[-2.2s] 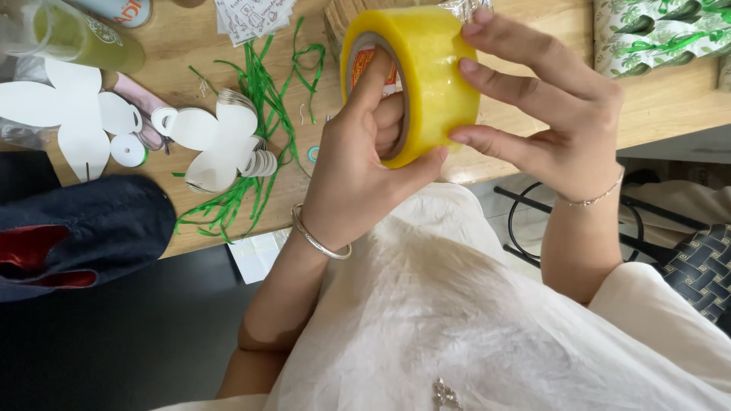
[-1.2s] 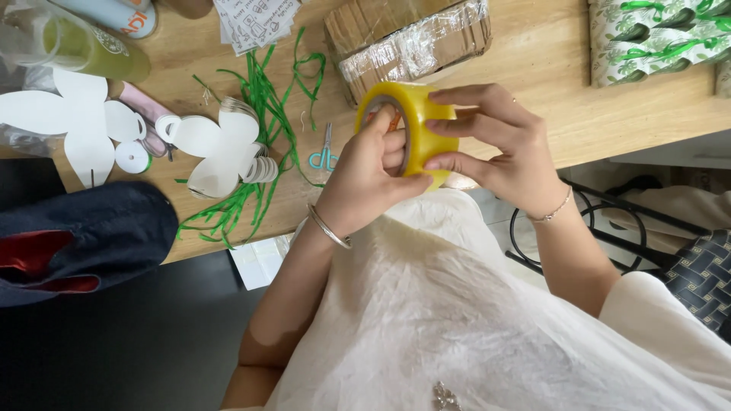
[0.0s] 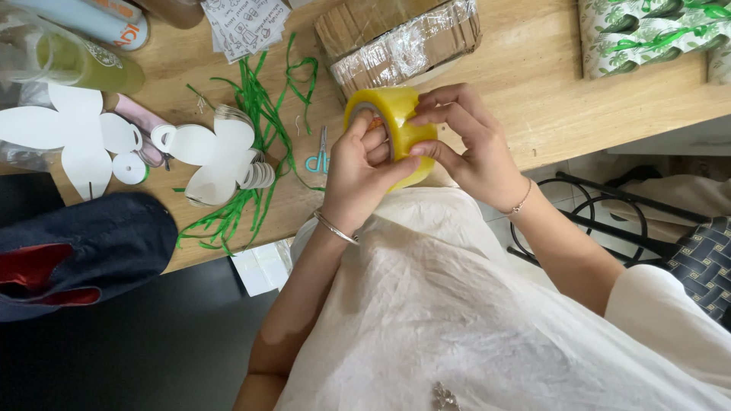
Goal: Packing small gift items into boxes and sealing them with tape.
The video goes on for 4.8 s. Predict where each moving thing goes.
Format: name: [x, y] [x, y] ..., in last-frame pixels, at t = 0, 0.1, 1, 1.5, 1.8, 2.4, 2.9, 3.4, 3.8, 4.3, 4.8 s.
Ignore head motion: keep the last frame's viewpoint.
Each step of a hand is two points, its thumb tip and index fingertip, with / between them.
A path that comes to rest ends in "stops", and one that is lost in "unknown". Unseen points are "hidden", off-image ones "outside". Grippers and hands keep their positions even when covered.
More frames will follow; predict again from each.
yellow tape roll: [391, 135] [388, 133] [384, 138] [394, 139] [406, 139] [402, 145] [406, 145] [414, 133] [397, 137] [370, 148] [369, 165]
left hand: [416, 158]/[396, 111] [416, 159]/[394, 110] [416, 161]/[391, 114] [409, 158]/[393, 104] [437, 158]/[398, 81] [425, 167]/[373, 83] [437, 172]/[397, 81] [449, 158]/[375, 87] [434, 183]/[367, 148] [389, 218]/[331, 189] [376, 228]/[324, 197]
right hand: [417, 145]/[420, 125] [416, 146]/[417, 130] [419, 134]/[418, 129] [431, 108]/[432, 104] [435, 97]/[437, 100] [445, 105]/[436, 86] [442, 118]/[446, 107] [479, 78]/[502, 60] [497, 61]/[525, 55] [501, 63]/[522, 48] [536, 102]/[520, 82]

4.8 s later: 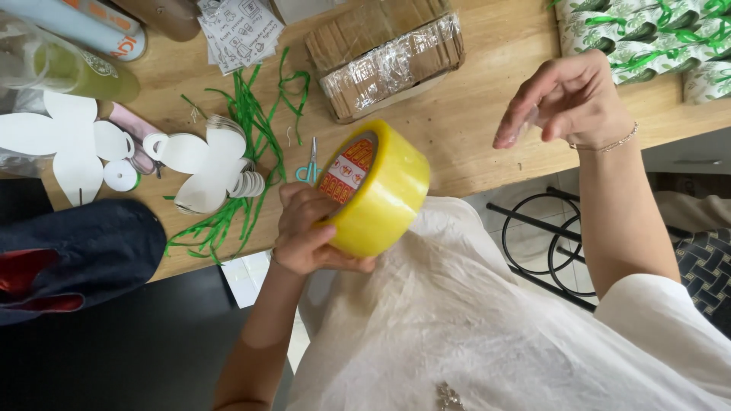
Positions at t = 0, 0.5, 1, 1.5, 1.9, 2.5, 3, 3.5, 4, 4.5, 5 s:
yellow tape roll: [372, 188] [392, 154] [412, 95] [387, 78] [390, 82] [392, 73] [376, 76] [409, 122] [417, 143] [424, 141] [425, 147]
wide taped cardboard box: [386, 55] [386, 55] [386, 55] [386, 55] [386, 55] [386, 55] [386, 55] [374, 78] [382, 81] [397, 83] [390, 69]
left hand: [378, 250]/[328, 221] [353, 149]/[371, 153] [397, 115]/[440, 122] [378, 88]/[417, 81] [379, 90]/[424, 86] [382, 117]/[394, 163] [394, 128]/[338, 37] [394, 130]/[346, 36] [398, 133]/[350, 38] [405, 93]/[356, 31] [442, 110]/[414, 31]
right hand: [538, 131]/[522, 111] [446, 30]/[446, 24] outside outside [365, 7]/outside [392, 98]/[403, 39] [379, 86]/[381, 25] [412, 138]/[426, 80] [406, 162]/[429, 111] [412, 154]/[432, 116] [417, 164]/[437, 121]

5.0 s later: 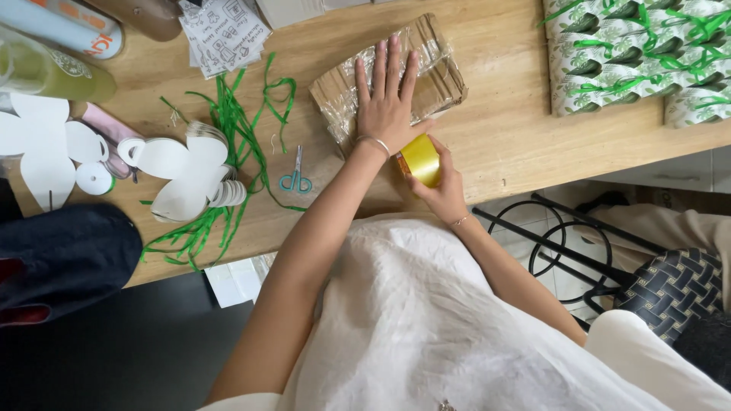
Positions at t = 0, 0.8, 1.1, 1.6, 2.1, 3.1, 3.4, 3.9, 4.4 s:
yellow tape roll: [419, 161] [359, 156] [359, 156] [359, 156] [359, 156] [359, 156] [363, 146] [371, 142] [375, 143]
wide taped cardboard box: [389, 85] [336, 71] stops
small teal scissors: [296, 176] [296, 176] [265, 171] [289, 165] [308, 166] [375, 191] [413, 142] [404, 111] [401, 109]
left hand: [436, 125]/[413, 48] [373, 118]/[366, 90] [258, 242]/[260, 239] [291, 236]/[292, 230] [293, 195]/[295, 189] [331, 169]/[330, 165] [381, 149]/[385, 147] stops
right hand: [410, 177]/[431, 136] [339, 223]/[334, 212] [269, 194]/[262, 182] [298, 186]/[295, 180] [324, 174]/[326, 163] [386, 196]/[384, 196] [421, 147]/[431, 143] [412, 126]/[439, 114] [402, 121]/[426, 106]

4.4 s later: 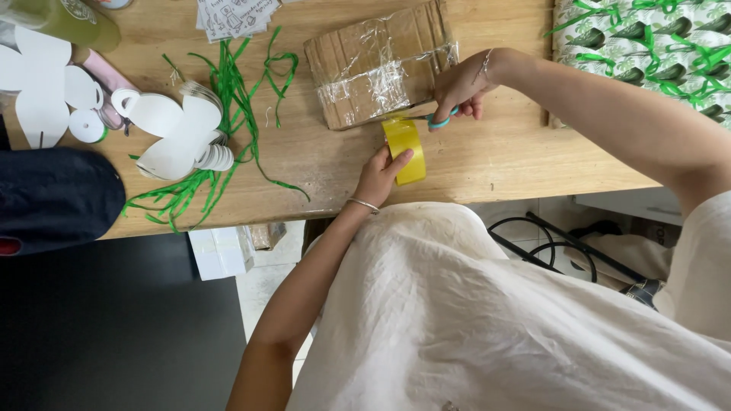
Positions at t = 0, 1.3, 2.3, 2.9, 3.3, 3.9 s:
yellow tape roll: [404, 150] [369, 170] [298, 165] [290, 178] [261, 165] [266, 155]
wide taped cardboard box: [383, 65] [383, 65] [368, 48] [339, 19] [328, 54] [328, 54]
small teal scissors: [435, 119] [468, 134] [436, 158] [436, 158] hidden hidden
left hand: [407, 153]/[407, 148] [371, 170]/[367, 168] [303, 169]/[303, 167] [299, 172]/[304, 168] [286, 156]/[278, 144] [267, 146]/[268, 145]
right hand: [430, 129]/[456, 117] [467, 149]/[469, 139] [369, 94]/[353, 59] [334, 67]/[323, 29] [414, 152]/[402, 142] [430, 181]/[420, 183]

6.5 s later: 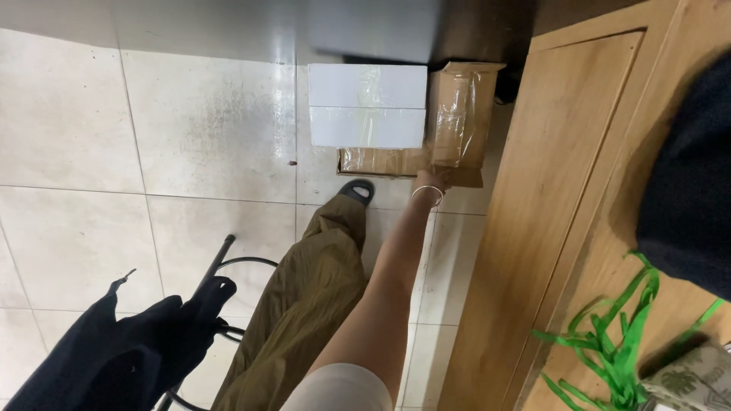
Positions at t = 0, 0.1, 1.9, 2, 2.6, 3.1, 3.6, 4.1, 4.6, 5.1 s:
narrow open cardboard box: [463, 123] [461, 128] outside outside outside outside outside outside outside outside
left hand: [450, 177]/[442, 183] [448, 176]/[444, 181] outside outside outside outside outside outside outside outside

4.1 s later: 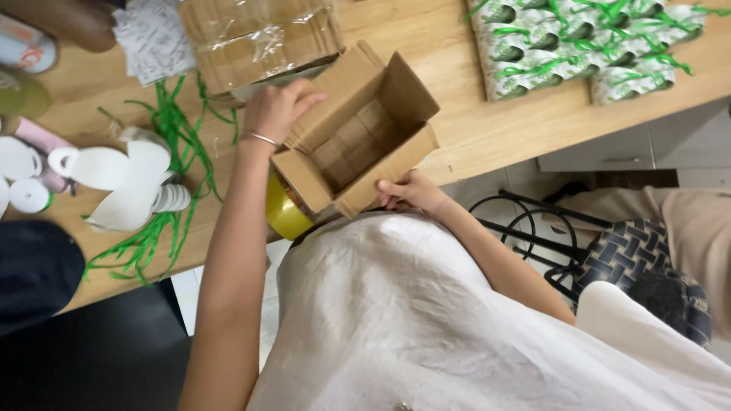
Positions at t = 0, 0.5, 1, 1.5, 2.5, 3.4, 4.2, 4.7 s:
narrow open cardboard box: [356, 135] [362, 124] [362, 124] [348, 142] [371, 136] [371, 142] [365, 136] [354, 146]
leaf-print gift pouch with green ribbon: [548, 69] [550, 57] [534, 23] [370, 117] [339, 157] stops
leaf-print gift pouch with green ribbon: [507, 80] [507, 80] [507, 80] [507, 80] [522, 89] [437, 82] [383, 122] [383, 122]
left hand: [322, 94]/[305, 81] [263, 163]/[238, 133] [260, 173]/[242, 165] [320, 186]/[300, 143] [347, 204]/[300, 140] [350, 210]/[302, 141] [344, 208]/[295, 136] [333, 211]/[289, 142]
right hand: [387, 179]/[389, 193] [532, 71]/[536, 57] [557, 38]/[563, 29] [399, 111]/[409, 105] [534, 86]/[558, 71] [473, 72]/[462, 69] [510, 63]/[502, 45] [624, 76]/[621, 64]

